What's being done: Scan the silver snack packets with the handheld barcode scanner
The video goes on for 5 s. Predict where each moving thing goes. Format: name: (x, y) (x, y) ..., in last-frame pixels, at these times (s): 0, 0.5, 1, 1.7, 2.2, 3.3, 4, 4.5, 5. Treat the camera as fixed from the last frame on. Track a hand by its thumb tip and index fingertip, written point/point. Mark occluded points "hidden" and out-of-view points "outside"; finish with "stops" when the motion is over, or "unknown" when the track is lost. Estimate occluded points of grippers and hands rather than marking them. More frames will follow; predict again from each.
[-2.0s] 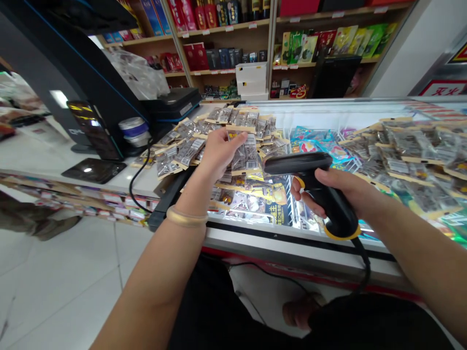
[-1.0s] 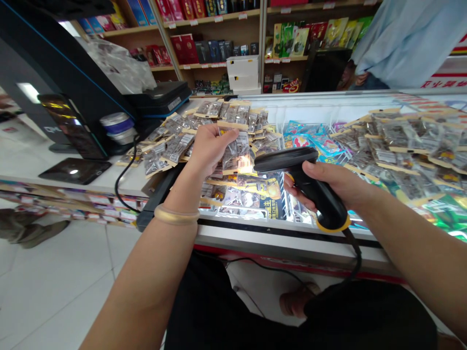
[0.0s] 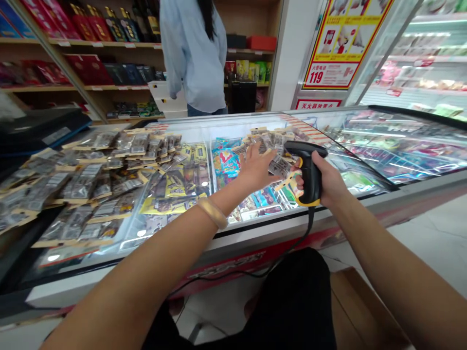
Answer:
black and yellow barcode scanner: (309, 169) (310, 173) (220, 215) (165, 243) (163, 245) (168, 243) (168, 244) (219, 220) (318, 183)
silver snack packet: (276, 163) (280, 174) hidden hidden hidden hidden hidden hidden hidden
silver snack packet: hidden hidden (93, 224) (110, 216) (106, 219) (93, 218) (107, 218) (163, 201) (284, 174)
left hand: (279, 177)/(276, 148) (263, 182)/(260, 158) (88, 225)/(86, 210) (116, 219)/(110, 208) (104, 228)/(108, 214) (99, 234)/(81, 217) (109, 238)/(103, 220) (160, 215)/(159, 192) (273, 185)/(282, 168)
right hand: (310, 150)/(299, 165) (309, 152)/(297, 164) (213, 194)/(208, 206) (148, 225)/(158, 238) (148, 227)/(158, 240) (156, 223)/(157, 238) (157, 222)/(159, 240) (219, 197)/(209, 213) (326, 162)/(307, 177)

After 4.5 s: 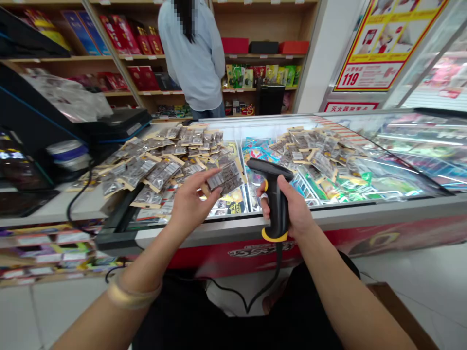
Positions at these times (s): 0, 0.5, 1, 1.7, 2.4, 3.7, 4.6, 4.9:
black and yellow barcode scanner: (274, 194) (361, 175) (352, 172) (232, 211) (224, 214) (223, 215) (384, 185) (379, 184)
silver snack packet: (225, 178) (322, 168) (325, 157) hidden hidden hidden hidden hidden
silver snack packet: hidden (178, 202) (178, 202) (172, 205) (179, 201) (179, 200) (329, 163) (336, 171)
left hand: (221, 190)/(220, 171) (310, 177)/(321, 162) (315, 176)/(319, 160) (182, 203)/(169, 199) (184, 212)/(173, 204) (181, 212)/(172, 204) (325, 175)/(328, 157) (324, 182)/(328, 166)
right hand: (279, 174)/(263, 190) (372, 155)/(349, 171) (358, 154)/(341, 165) (225, 190)/(220, 209) (221, 196)/(212, 214) (218, 197)/(212, 216) (408, 168)/(370, 180) (399, 166)/(365, 178)

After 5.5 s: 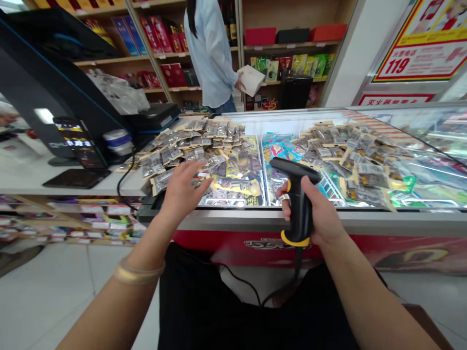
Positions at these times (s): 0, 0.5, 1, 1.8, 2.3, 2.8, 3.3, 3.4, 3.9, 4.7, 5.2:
black and yellow barcode scanner: (298, 195) (254, 200) (258, 197) (249, 203) (267, 198) (393, 183) (391, 172) (390, 172) (357, 170) (229, 198) (240, 197)
silver snack packet: (196, 181) (201, 191) (199, 173) (204, 172) (269, 165) (337, 158) (341, 165) (344, 164) hidden hidden hidden
silver snack packet: (162, 180) (162, 180) (162, 180) (162, 180) (162, 180) (162, 180) (162, 180) (162, 180) (162, 180) (170, 182) (199, 168)
left hand: (212, 179)/(209, 167) (206, 199)/(199, 184) (205, 177)/(199, 172) (203, 172)/(206, 171) unknown
right hand: (304, 176)/(285, 190) (248, 186)/(242, 203) (258, 181)/(246, 197) (238, 192)/(242, 210) (263, 184)/(257, 202) (409, 163)/(378, 179) (399, 150)/(379, 167) (399, 149)/(378, 167) (364, 147)/(342, 161) (218, 182)/(220, 199) (231, 185)/(231, 200)

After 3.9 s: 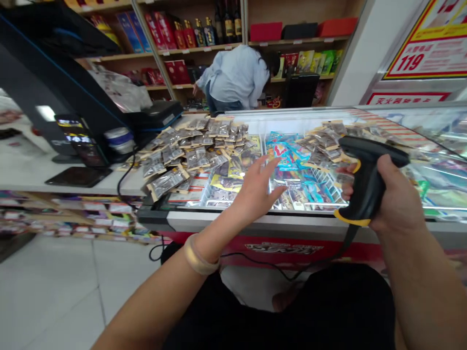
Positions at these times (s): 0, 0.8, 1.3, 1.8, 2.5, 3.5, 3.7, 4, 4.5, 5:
black and yellow barcode scanner: (368, 175) (230, 201) (242, 201) (249, 203) (287, 194) (423, 174) (422, 174) (380, 172) (257, 196) (257, 200)
silver snack packet: (168, 182) (170, 182) (200, 169) (203, 167) (241, 163) (375, 160) (377, 165) hidden hidden hidden
silver snack packet: hidden hidden hidden (180, 178) (180, 178) (180, 178) (180, 178) (180, 178) (183, 178) (189, 192)
left hand: (284, 187)/(283, 162) (175, 189)/(165, 177) (194, 170)/(198, 170) (202, 170)/(203, 167) (236, 168)/(230, 156) (372, 191)/(373, 159) (365, 194)/(366, 160) (290, 175)/(288, 155) (190, 179)/(178, 164) (187, 187)/(178, 175)
right hand: (377, 151)/(351, 165) (219, 185)/(221, 202) (233, 189)/(232, 203) (238, 186)/(242, 207) (288, 180)/(275, 195) (443, 148)/(409, 167) (446, 149)/(405, 167) (395, 148)/(361, 165) (251, 179)/(245, 195) (250, 185)/(245, 201)

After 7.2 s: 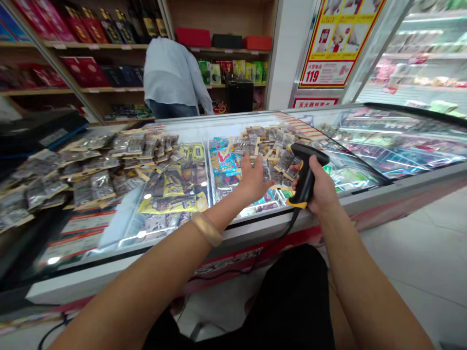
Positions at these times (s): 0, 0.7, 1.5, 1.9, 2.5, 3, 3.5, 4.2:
black and yellow barcode scanner: (306, 171) (270, 174) (110, 234) (111, 248) (182, 238) (183, 235) (273, 190) (300, 175)
silver snack packet: (263, 169) (232, 172) (232, 172) (232, 172) (232, 172) (232, 172) hidden hidden
silver snack packet: (11, 209) (11, 209) (7, 212) (21, 217) (129, 204) (129, 204) (223, 162) (258, 163)
left hand: (274, 183)/(261, 156) (214, 193)/(205, 163) (36, 218)/outside (14, 224)/outside (118, 211)/(122, 189) (118, 211)/(122, 189) (222, 169)/(221, 146) (247, 179)/(240, 154)
right hand: (311, 152)/(297, 168) (269, 156)/(263, 166) (71, 222)/(104, 232) (69, 243)/(108, 248) (164, 230)/(180, 240) (164, 227)/(179, 241) (274, 172)/(262, 186) (304, 154)/(290, 170)

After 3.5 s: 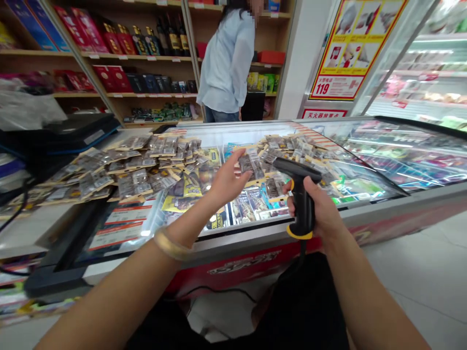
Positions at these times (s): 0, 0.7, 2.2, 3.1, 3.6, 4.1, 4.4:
black and yellow barcode scanner: (301, 193) (324, 181) (178, 235) (213, 217) (321, 171) (323, 172) (289, 166)
silver snack packet: (250, 165) (280, 168) hidden hidden hidden hidden hidden
silver snack packet: hidden hidden (118, 195) (155, 185) (277, 148) (288, 158) hidden
left hand: (249, 172)/(247, 150) (269, 182)/(262, 159) (120, 211)/(98, 199) (153, 201)/(136, 189) (272, 157)/(269, 145) (280, 164)/(280, 154) (212, 167)/(214, 157)
right hand: (305, 175)/(288, 188) (329, 161)/(313, 176) (159, 224)/(175, 240) (204, 204)/(201, 220) (330, 153)/(312, 167) (328, 155)/(314, 167) (292, 146)/(278, 163)

